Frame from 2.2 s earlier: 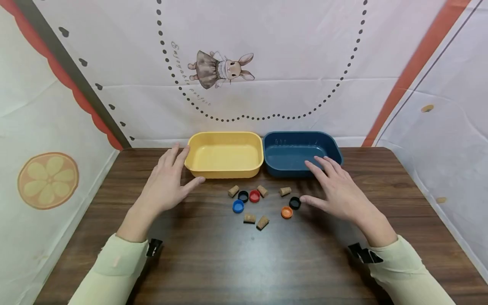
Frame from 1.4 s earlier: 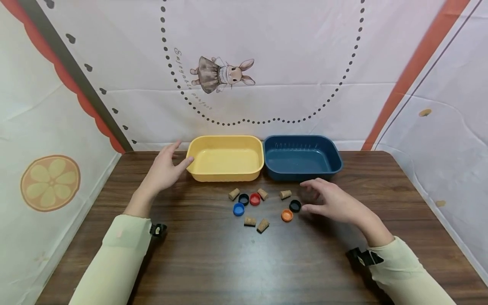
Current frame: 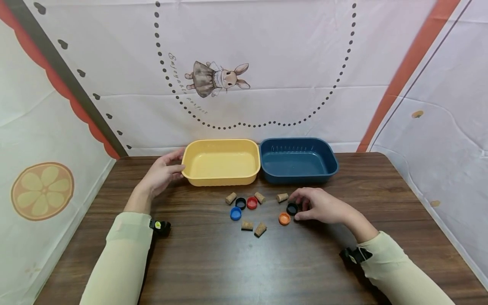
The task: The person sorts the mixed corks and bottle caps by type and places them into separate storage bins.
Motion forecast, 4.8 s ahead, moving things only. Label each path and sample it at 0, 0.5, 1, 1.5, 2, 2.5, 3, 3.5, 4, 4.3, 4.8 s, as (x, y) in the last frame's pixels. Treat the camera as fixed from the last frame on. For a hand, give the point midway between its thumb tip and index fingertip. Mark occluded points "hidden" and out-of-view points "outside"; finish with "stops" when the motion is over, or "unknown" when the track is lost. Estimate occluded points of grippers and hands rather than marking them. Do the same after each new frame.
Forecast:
black bottle cap: (292, 208) (292, 208) (292, 208) (294, 205) (297, 194) (296, 175) (293, 160) (284, 158) (281, 165) stops
right hand: (290, 209) (289, 210) (289, 209) (292, 206) (294, 195) (293, 176) (289, 161) (281, 159) (282, 160) (284, 160) (288, 160)

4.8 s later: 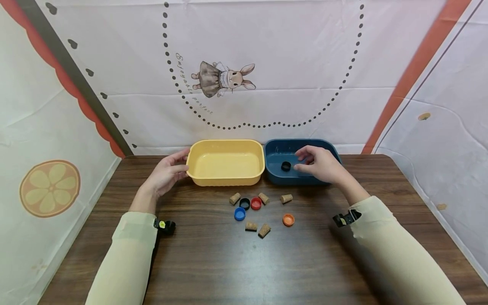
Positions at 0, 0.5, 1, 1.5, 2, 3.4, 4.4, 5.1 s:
tan cork: (287, 198) (287, 198) (287, 198) (287, 198) (287, 198) (284, 195) (273, 172) (258, 160)
right hand: (293, 161) (295, 172) (291, 188) (287, 197) (285, 198) (284, 197) (271, 174) (256, 163)

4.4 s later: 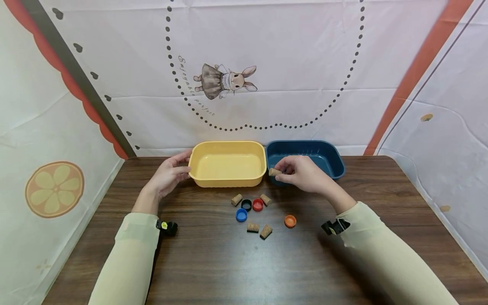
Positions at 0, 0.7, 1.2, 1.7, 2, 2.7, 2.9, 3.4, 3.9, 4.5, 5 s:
tan cork: (274, 173) (260, 162) (252, 159) (247, 158) (243, 165) stops
right hand: (273, 175) (257, 165) (249, 162) (245, 160) (244, 159) (255, 158) (257, 159) (266, 166) (275, 175) (282, 193) (287, 207)

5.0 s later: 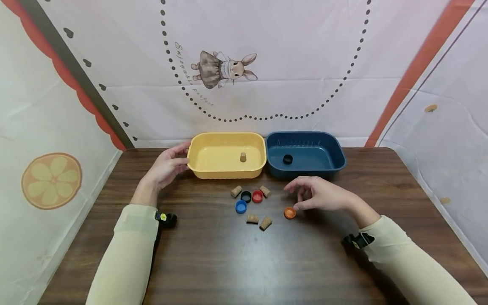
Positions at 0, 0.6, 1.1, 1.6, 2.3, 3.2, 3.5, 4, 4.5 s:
orange bottle cap: (290, 213) (290, 213) (290, 213) (290, 213) (293, 199) (299, 169) (301, 162) (302, 154) (302, 152)
right hand: (287, 200) (286, 212) (286, 214) (285, 215) (289, 202) (295, 171) (297, 163) (298, 156) (298, 154)

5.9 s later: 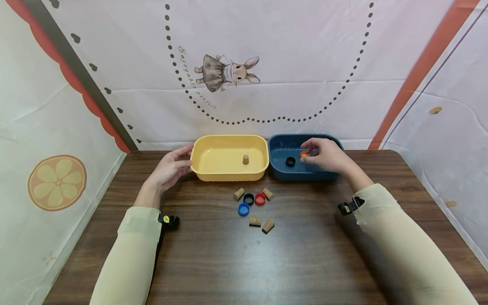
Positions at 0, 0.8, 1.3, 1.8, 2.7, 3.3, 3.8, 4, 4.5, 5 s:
tan cork: (268, 193) (268, 193) (268, 193) (268, 193) (268, 193) (268, 193) (268, 194) (269, 194) (268, 191) (266, 182)
right hand: (299, 154) (292, 163) (285, 172) (277, 186) (264, 194) (262, 196) (263, 197) (263, 197) (262, 193) (260, 183)

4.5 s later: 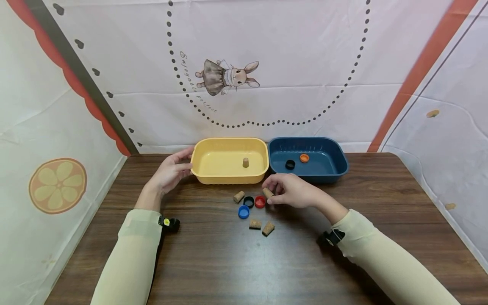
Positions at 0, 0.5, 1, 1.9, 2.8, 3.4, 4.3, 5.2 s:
tan cork: (268, 193) (266, 184) (262, 172) (250, 160) (238, 170) (226, 171) stops
right hand: (262, 195) (260, 186) (256, 173) (244, 162) (234, 161) (239, 160) (248, 172) (257, 193)

